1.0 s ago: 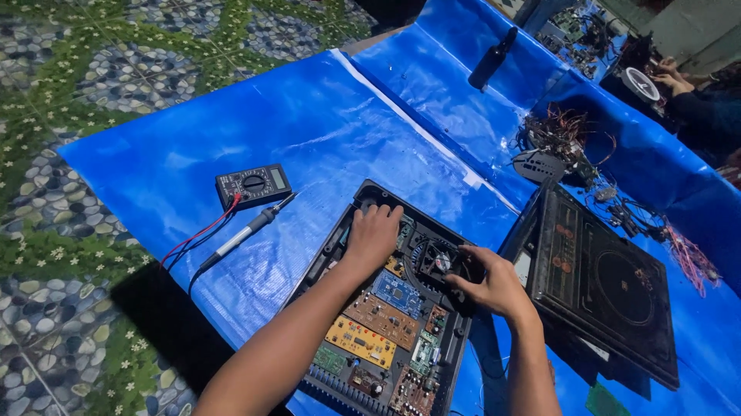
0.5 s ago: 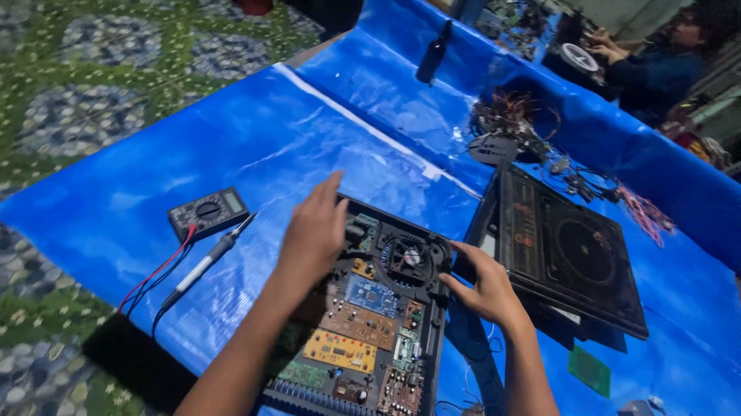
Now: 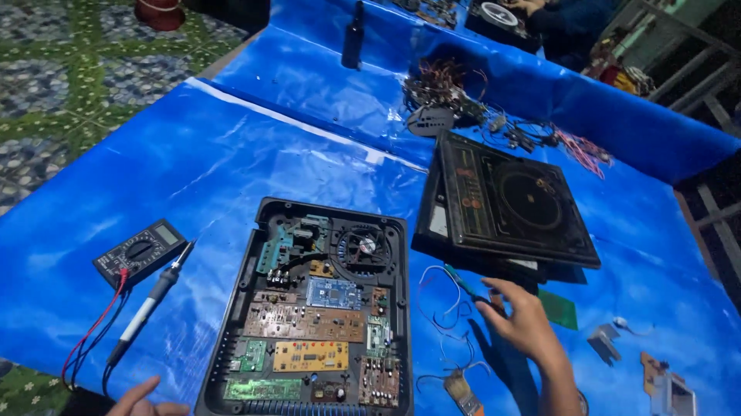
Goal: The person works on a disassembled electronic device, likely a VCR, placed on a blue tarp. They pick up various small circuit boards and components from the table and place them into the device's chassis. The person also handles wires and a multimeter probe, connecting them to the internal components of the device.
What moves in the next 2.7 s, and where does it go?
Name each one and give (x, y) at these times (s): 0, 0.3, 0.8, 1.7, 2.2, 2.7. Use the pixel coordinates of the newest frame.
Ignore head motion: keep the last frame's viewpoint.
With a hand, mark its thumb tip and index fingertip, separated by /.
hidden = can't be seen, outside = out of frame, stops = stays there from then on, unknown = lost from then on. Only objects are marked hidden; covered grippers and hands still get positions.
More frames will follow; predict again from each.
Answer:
thin white wire: (447, 274) (447, 274) (452, 284) (462, 335) outside (419, 403)
right hand: (477, 303)/(481, 277) (451, 292)/(457, 284) (459, 293)/(461, 298) (474, 345)/(468, 338) outside/(423, 410) (458, 395)/(460, 363)

